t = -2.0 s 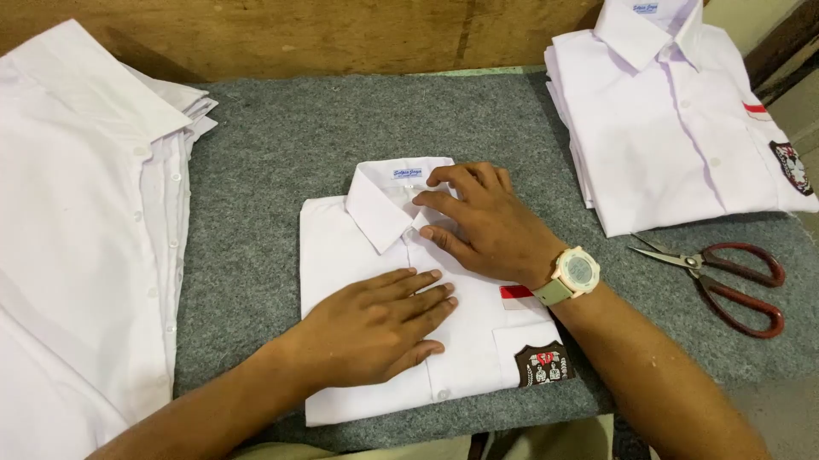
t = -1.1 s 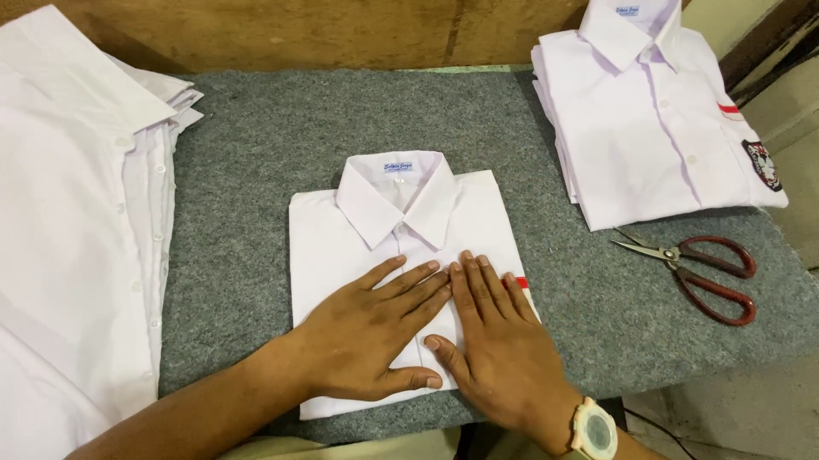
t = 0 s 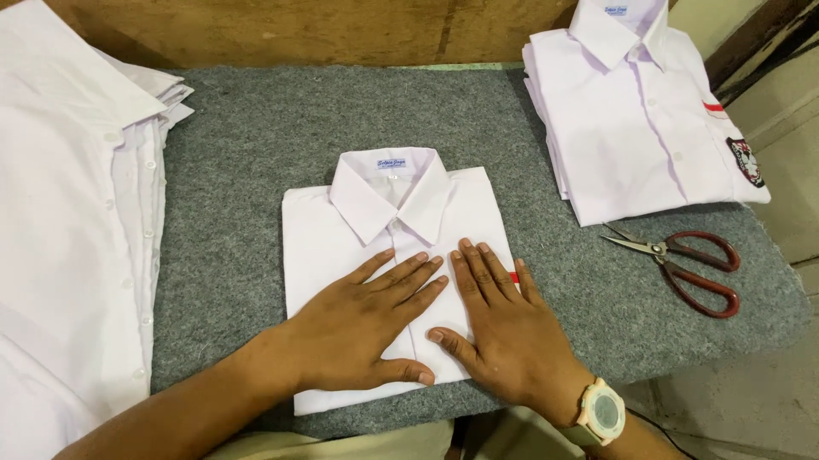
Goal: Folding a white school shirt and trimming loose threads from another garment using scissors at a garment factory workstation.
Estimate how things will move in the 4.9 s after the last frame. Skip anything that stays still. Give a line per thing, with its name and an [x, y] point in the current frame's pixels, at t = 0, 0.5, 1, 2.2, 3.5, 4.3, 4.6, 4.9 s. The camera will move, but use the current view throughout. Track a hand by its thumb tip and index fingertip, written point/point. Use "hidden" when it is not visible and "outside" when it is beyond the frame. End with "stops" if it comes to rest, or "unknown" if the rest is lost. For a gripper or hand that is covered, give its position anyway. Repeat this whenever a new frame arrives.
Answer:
left hand: [433, 384]/[444, 282] [431, 376]/[439, 277] [432, 355]/[425, 251] [415, 327]/[422, 253] [414, 329]/[421, 254] [318, 206]/[315, 192] [306, 197]/[307, 194] [306, 197]/[307, 190]
right hand: [432, 333]/[454, 255] [421, 348]/[427, 281] [418, 351]/[424, 282] [448, 301]/[457, 232] [454, 219]/[445, 182] [453, 200]/[441, 169] [359, 205]/[373, 195] [379, 189]/[379, 202]

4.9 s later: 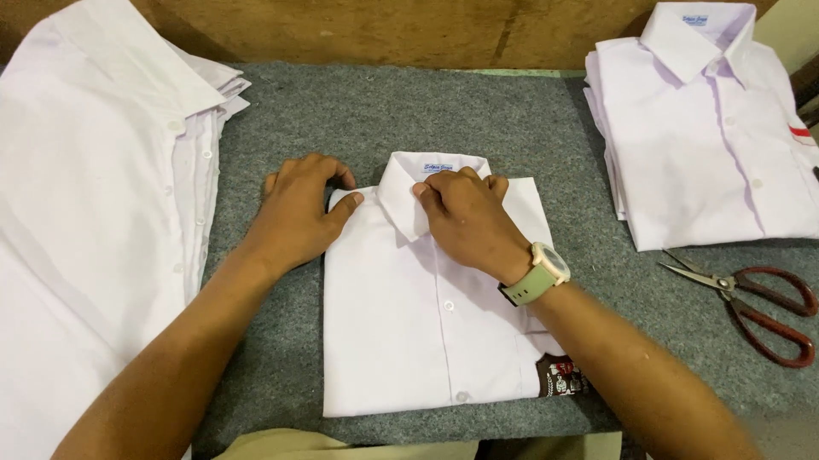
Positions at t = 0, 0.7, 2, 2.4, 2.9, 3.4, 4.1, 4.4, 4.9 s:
left hand: [352, 196]/[354, 189] [386, 237]/[364, 198] [392, 242]/[389, 242] [268, 176]/[263, 98] [402, 248]/[408, 219] [396, 245]/[364, 195] [431, 227]/[437, 205] [424, 232]/[415, 225] [424, 222]/[404, 210]
right hand: [426, 194]/[424, 206] [427, 194]/[429, 215] [423, 217]/[430, 221] [432, 208]/[431, 212] [432, 203]/[429, 205] [416, 235]/[422, 234] [467, 221]/[454, 215] [462, 228]/[457, 219] [463, 226]/[468, 217]

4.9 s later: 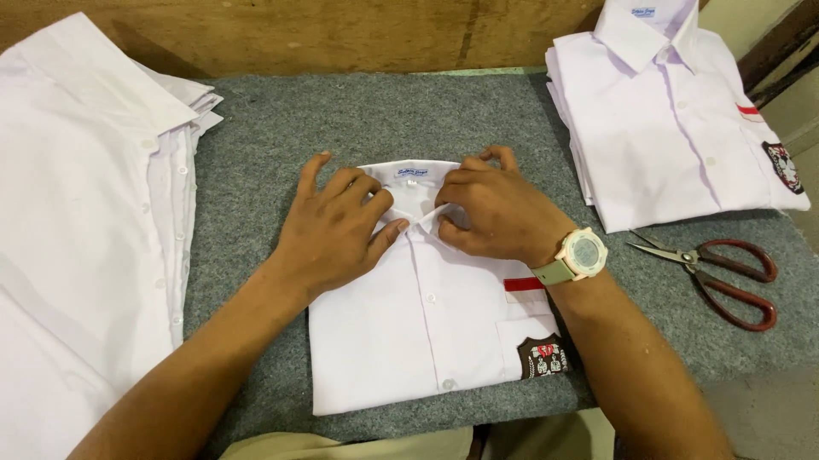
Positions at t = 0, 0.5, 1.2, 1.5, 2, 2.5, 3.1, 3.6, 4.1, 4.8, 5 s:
folded white school shirt: [429, 289] [429, 286] [429, 292] [430, 291] [431, 292] [427, 287] [428, 287] [429, 287] [428, 286] [439, 157] [419, 241]
left hand: [401, 221]/[381, 211] [393, 212]/[376, 209] [400, 176]/[400, 171] [384, 180]/[383, 175] [363, 176]/[361, 174] [366, 190]/[380, 188] [341, 157]/[350, 143] [328, 206]/[322, 202] [327, 209]/[325, 207] [260, 143]/[263, 131] [280, 296]/[311, 284]
right hand: [439, 222]/[443, 214] [446, 216]/[446, 210] [431, 172]/[427, 165] [440, 176]/[439, 170] [454, 173]/[454, 166] [477, 179]/[452, 167] [496, 162]/[479, 140] [489, 177]/[494, 168] [487, 182]/[490, 174] [607, 117]/[616, 95] [555, 292]/[549, 274]

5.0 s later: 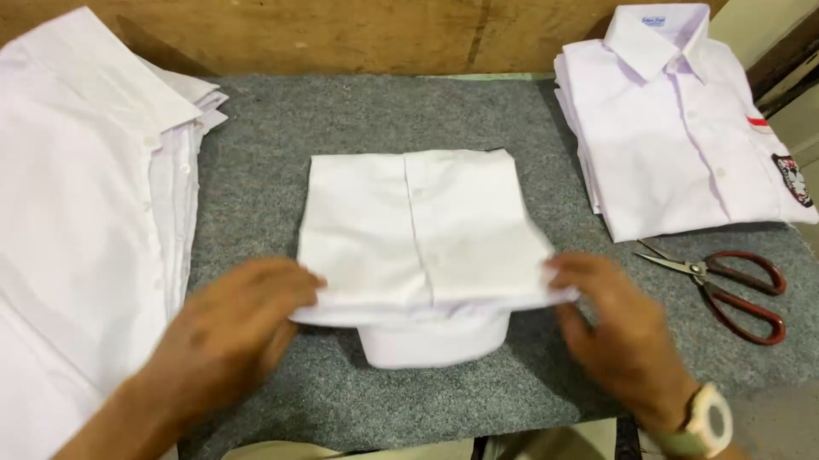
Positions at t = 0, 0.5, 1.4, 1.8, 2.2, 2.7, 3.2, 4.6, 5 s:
left hand: [281, 303]/[313, 291] [340, 345]/[341, 317] [337, 347]/[333, 343] [374, 232]/[381, 194] [416, 226]/[419, 178] [395, 228]/[369, 175] [418, 219]/[411, 168] [398, 219]/[399, 182] [331, 163]/[319, 133]
right hand: [562, 303]/[556, 285] [552, 326]/[548, 286] [542, 333]/[535, 314] [506, 264]/[502, 228] [408, 224]/[406, 169] [423, 221]/[428, 177] [421, 214]/[415, 172] [487, 157]/[476, 151] [464, 141]/[455, 136]

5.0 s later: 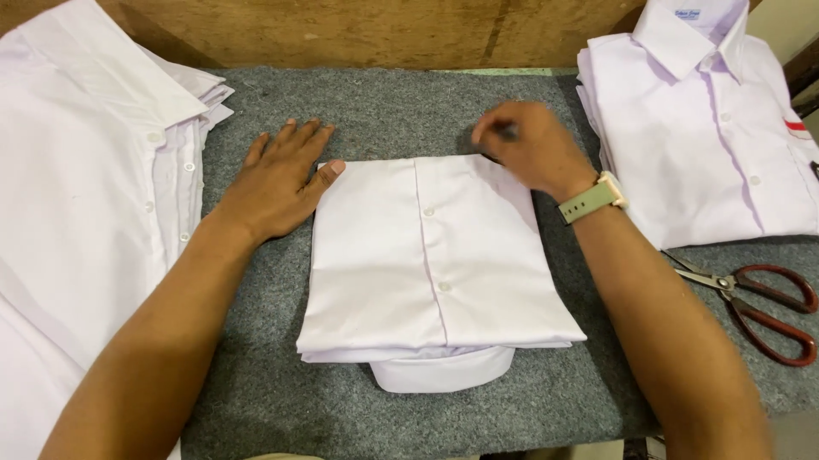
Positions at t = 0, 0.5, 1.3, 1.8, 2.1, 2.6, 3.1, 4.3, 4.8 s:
left hand: [341, 163]/[330, 130] [448, 265]/[447, 194] [409, 305]/[409, 231] [414, 379]/[424, 285] [352, 398]/[376, 309] [452, 245]/[465, 196] [444, 207]/[453, 160] [354, 216]/[339, 170] [346, 233]/[340, 173]
right hand: [481, 141]/[472, 136] [440, 279]/[428, 210] [453, 303]/[444, 248] [447, 352]/[432, 281] [483, 378]/[463, 290] [415, 416]/[399, 317] [417, 420]/[399, 317] [410, 260]/[416, 204] [454, 249]/[429, 211]

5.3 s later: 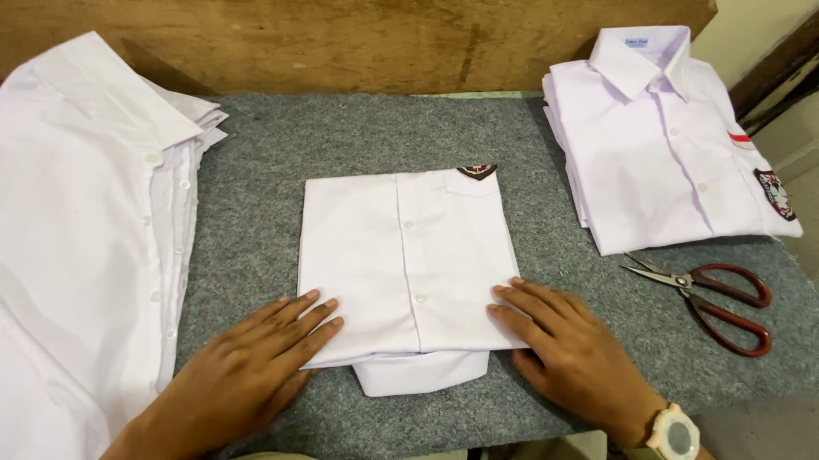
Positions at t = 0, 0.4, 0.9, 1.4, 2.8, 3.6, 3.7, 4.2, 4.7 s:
folded white school shirt: [409, 275] [420, 323] [415, 271] [410, 280] [406, 277] [407, 280] [408, 281] [409, 279] [414, 278]
left hand: [311, 368]/[340, 323] [262, 390]/[297, 365] [293, 167]/[310, 166] [310, 199]/[312, 195] [433, 401]/[449, 357] [334, 406]/[371, 352] [320, 359]/[349, 298] [360, 240]/[331, 172] [345, 243]/[344, 207]
right hand: [514, 344]/[491, 308] [576, 364]/[557, 340] [504, 159]/[511, 138] [484, 176]/[486, 177] [415, 305]/[406, 262] [403, 346]/[399, 279] [403, 345]/[397, 278] [322, 377]/[315, 302] [384, 246]/[363, 207]

